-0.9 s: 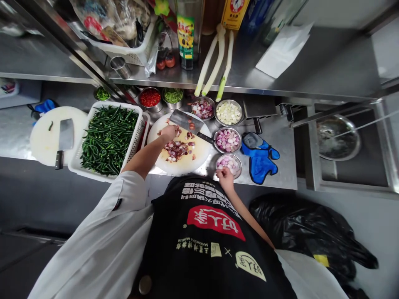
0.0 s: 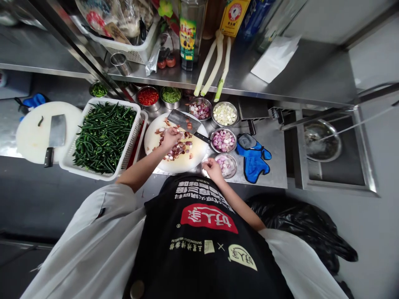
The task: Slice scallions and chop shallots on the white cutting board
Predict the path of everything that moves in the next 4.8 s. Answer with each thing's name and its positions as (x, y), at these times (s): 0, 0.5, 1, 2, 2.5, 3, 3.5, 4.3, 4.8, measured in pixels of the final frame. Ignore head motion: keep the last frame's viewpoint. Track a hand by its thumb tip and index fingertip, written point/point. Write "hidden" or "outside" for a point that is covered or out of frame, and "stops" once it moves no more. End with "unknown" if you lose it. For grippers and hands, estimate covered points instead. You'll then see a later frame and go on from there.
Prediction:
small purple shallot piece: (180, 135) (197, 157) (197, 160) (200, 159) hidden hidden hidden hidden hidden
small purple shallot piece: hidden hidden hidden hidden hidden hidden (172, 126) (200, 161) (201, 161)
left hand: (183, 134)/(178, 133) (197, 157)/(195, 158) (198, 161)/(195, 158) (195, 159)/(190, 158) unknown
right hand: (202, 164)/(206, 161) (198, 156)/(204, 154) (197, 159)/(204, 157) (202, 157)/(204, 156) (218, 163)/(225, 165) (210, 168)/(214, 170) (204, 164)/(208, 164) (201, 159)/(206, 157) (202, 159)/(207, 158)

